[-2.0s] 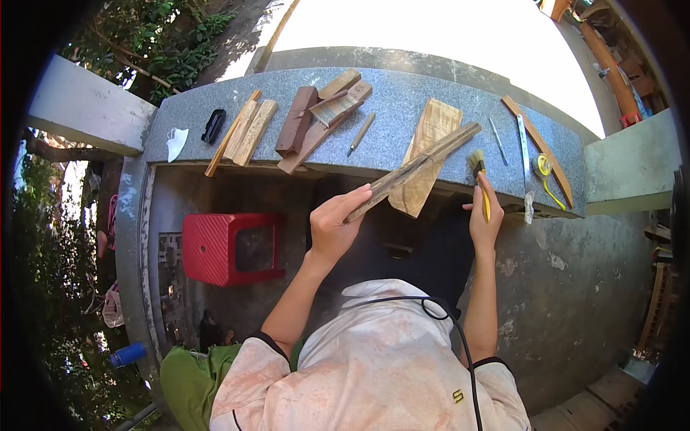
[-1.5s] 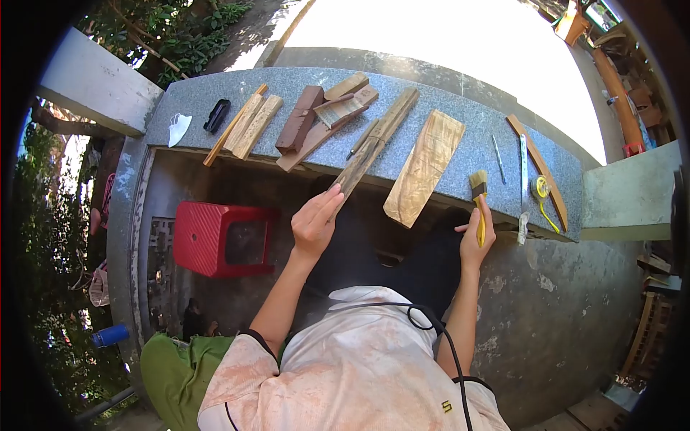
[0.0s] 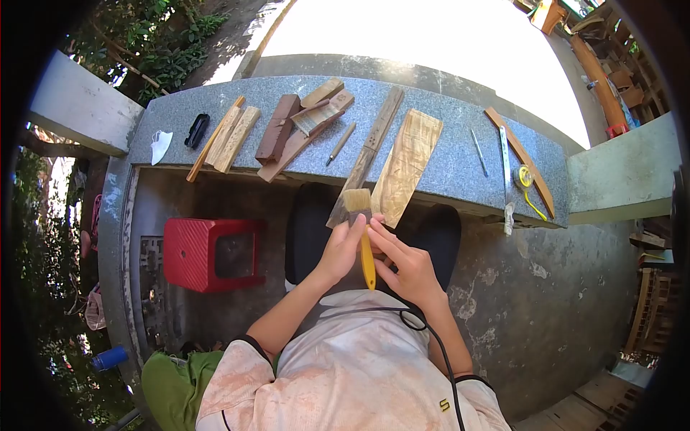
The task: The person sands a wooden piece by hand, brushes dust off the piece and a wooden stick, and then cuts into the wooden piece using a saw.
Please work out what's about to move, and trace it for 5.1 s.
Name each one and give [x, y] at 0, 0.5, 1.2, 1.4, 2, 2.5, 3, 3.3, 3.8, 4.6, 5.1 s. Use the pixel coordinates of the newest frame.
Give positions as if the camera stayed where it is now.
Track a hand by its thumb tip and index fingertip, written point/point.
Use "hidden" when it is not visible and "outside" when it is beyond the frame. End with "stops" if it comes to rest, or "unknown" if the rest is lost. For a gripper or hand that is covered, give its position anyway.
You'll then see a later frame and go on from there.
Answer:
yellow-handled paintbrush: [363, 232] [329, 159] [326, 146] stops
wide light wooden plank: [408, 165] [408, 165] [408, 165] [408, 165] [408, 165] [408, 165] [408, 165] [408, 165] [408, 165] [406, 166] [423, 186]
hacksaw blade with wrapped handle: [507, 178] [507, 178] [507, 178] [507, 178] [507, 178] [507, 178] [507, 178] [507, 178] [507, 175] [483, 175] [464, 172]
left hand: [363, 213]/[378, 210] [331, 168]/[325, 145] [331, 155]/[323, 139] [335, 153]/[324, 135] [331, 154]/[313, 133] [296, 162]/[285, 147] [279, 167]/[271, 154] [327, 189]/[322, 182] [319, 212]/[316, 211] [388, 208]/[393, 210] [380, 228]/[384, 205]
right hand: [376, 261]/[372, 230] [424, 251]/[424, 247] [425, 251]/[423, 245] [423, 251]/[422, 244] [422, 253]/[420, 246] [420, 251]/[418, 244] [417, 251]/[418, 254] [471, 226]/[476, 220] [509, 214]/[500, 213] [477, 230]/[466, 233] [456, 234]/[449, 231]

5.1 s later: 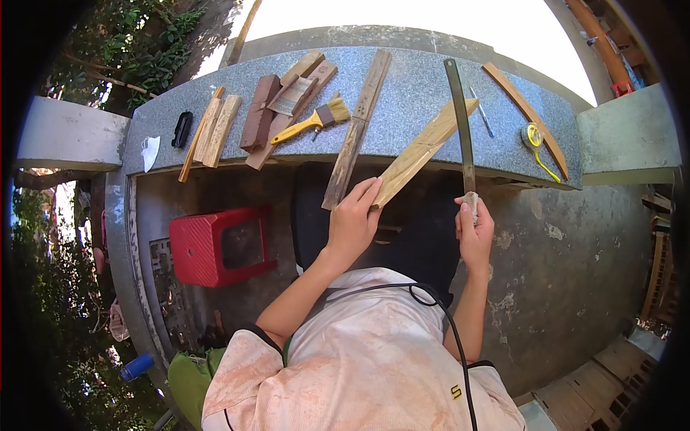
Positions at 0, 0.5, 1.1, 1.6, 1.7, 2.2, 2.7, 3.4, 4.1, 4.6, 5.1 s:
wide light wooden plank: [420, 154] [421, 161] [412, 152] [414, 152] [414, 149] [416, 148] [413, 140] [425, 134] [423, 132] [430, 143] [428, 138]
hacksaw blade with wrapped handle: [465, 135] [448, 141] [495, 138] [489, 143] [488, 142] [481, 146] [446, 132] [429, 126] [425, 128] [432, 113] [431, 118]
left hand: [379, 204]/[380, 179] [377, 209]/[382, 170] [375, 187]/[394, 204] [394, 220]/[376, 178] [408, 206]/[398, 160] [376, 179]/[398, 154] [392, 155]/[384, 150] [414, 144]/[396, 137] [412, 139]/[395, 132] [421, 154]/[407, 147] [418, 149]/[404, 141]
right hand: [463, 204]/[455, 201] [455, 202]/[448, 197] [484, 200]/[474, 195] [481, 202]/[470, 199] [480, 200]/[469, 197] [474, 206]/[465, 202] [447, 202]/[440, 194] [442, 185]/[439, 175] [435, 191]/[436, 185] [437, 177]/[438, 172] [438, 188]/[436, 185]

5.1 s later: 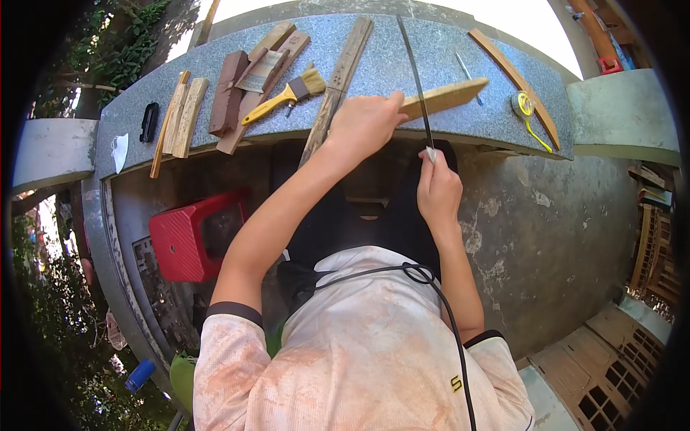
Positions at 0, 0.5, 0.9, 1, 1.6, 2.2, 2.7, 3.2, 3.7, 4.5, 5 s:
wide light wooden plank: [414, 107] [415, 103] [424, 112] [425, 112] [423, 115] [424, 110] [429, 110] [426, 116] stops
hacksaw blade with wrapped handle: [417, 85] [422, 102] [441, 76] [433, 73] [433, 87] [438, 87] [440, 89] [439, 84] [421, 73] stops
left hand: [404, 118]/[388, 111] [406, 115]/[390, 108] [410, 125]/[396, 118] [411, 126]/[397, 118] [413, 125]/[400, 119] [394, 127]/[436, 95] [393, 126]/[432, 92] [407, 128]/[398, 116] stops
right hand: [427, 159]/[424, 157] [429, 170]/[429, 167] [438, 155]/[434, 150] [440, 150]/[435, 145] [434, 147]/[417, 154] [442, 143]/[425, 148] [442, 144]/[423, 150] [437, 151]/[426, 154] [434, 145]/[428, 144] stops

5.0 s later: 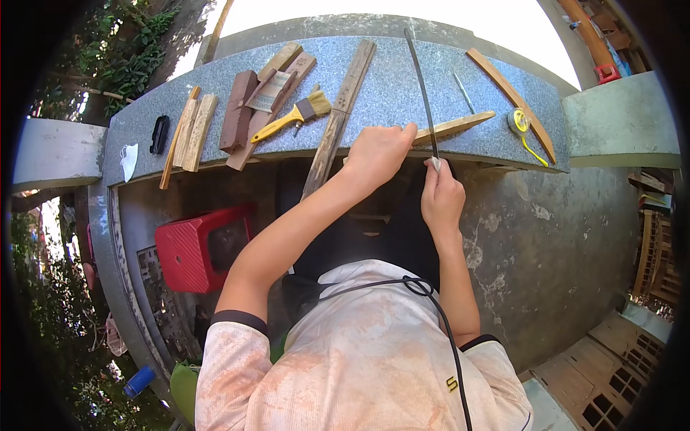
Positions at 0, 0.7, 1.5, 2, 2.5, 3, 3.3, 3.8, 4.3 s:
hacksaw blade with wrapped handle: [425, 96] [428, 100] [433, 129] [433, 100] [433, 123] [429, 100] [430, 99] [431, 119] [421, 85]
left hand: [411, 147]/[401, 139] [411, 146]/[403, 139] [410, 142]/[401, 133] [413, 149]/[405, 141] [412, 141]/[403, 133] [414, 145]/[404, 136] [413, 147]/[404, 138] [412, 138]/[401, 126] [412, 133]/[396, 118]
right hand: [432, 166]/[429, 164] [435, 175]/[433, 171] [436, 187]/[433, 182] [434, 170]/[431, 165] [434, 184]/[434, 179] [435, 169]/[434, 168] [436, 168]/[434, 164] [433, 179]/[432, 174] [426, 142]/[428, 141]

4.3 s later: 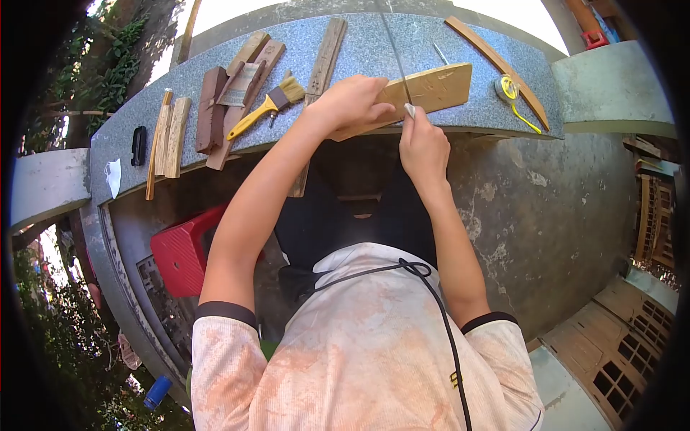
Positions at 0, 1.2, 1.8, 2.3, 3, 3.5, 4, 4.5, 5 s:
wide light wooden plank: [402, 97] [400, 99] [401, 98] [400, 98] [399, 97] [404, 101] [405, 101] [409, 124] [406, 98]
hacksaw blade with wrapped handle: [397, 58] [400, 64] [401, 61] [403, 77] [400, 76] [405, 72] [407, 75] [406, 73] [402, 49]
left hand: [393, 109]/[375, 95] [393, 110]/[376, 94] [395, 111]/[377, 93] [392, 107]/[376, 91] [389, 108]/[373, 90] [396, 111]/[380, 92] [396, 112]/[382, 95] [397, 128]/[385, 111] [390, 109]/[370, 87]
right hand: [408, 117]/[410, 116] [408, 124]/[409, 123] [407, 123]/[408, 121] [412, 140]/[411, 137] [411, 140]/[411, 136] [413, 136]/[414, 135] [414, 137]/[415, 134] [414, 131]/[415, 128] [407, 109]/[407, 108]

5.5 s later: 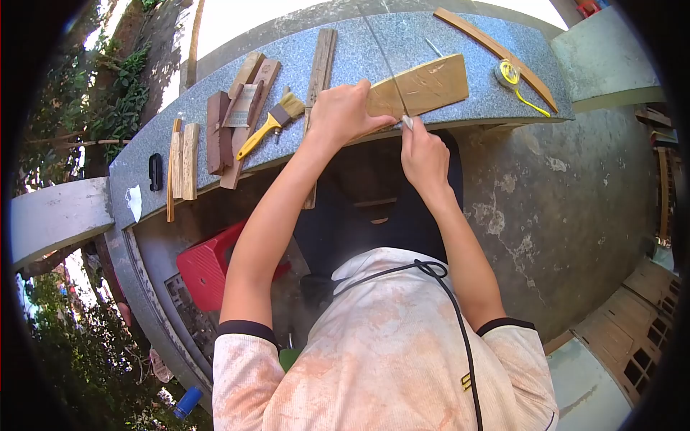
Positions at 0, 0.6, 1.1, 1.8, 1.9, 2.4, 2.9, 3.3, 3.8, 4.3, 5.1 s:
wide light wooden plank: [394, 96] [395, 99] [396, 102] [387, 96] [382, 92] [390, 100] [385, 94] [397, 102] [407, 96] [405, 88] [407, 95]
hacksaw blade with wrapped handle: [387, 66] [389, 56] [392, 54] [378, 49] [377, 64] [381, 51] [382, 70] [415, 71] [418, 73] [406, 67] [406, 59]
left hand: [394, 123]/[360, 100] [386, 132]/[372, 96] [385, 132]/[364, 97] [382, 131]/[352, 101] [380, 129]/[350, 101] [382, 130]/[356, 100] [384, 129]/[348, 103] [383, 127]/[359, 103] [404, 107]/[384, 98] [404, 99]/[382, 89] [408, 106]/[388, 97]
right hand: [406, 127]/[408, 125] [406, 115]/[408, 112] [407, 115]/[411, 118] [398, 106]/[404, 108] [400, 119]/[406, 122] [405, 111]/[409, 112] [405, 132]/[410, 133] [429, 139]/[427, 140] [431, 145]/[430, 149] [424, 132]/[425, 134] [421, 130]/[421, 129]

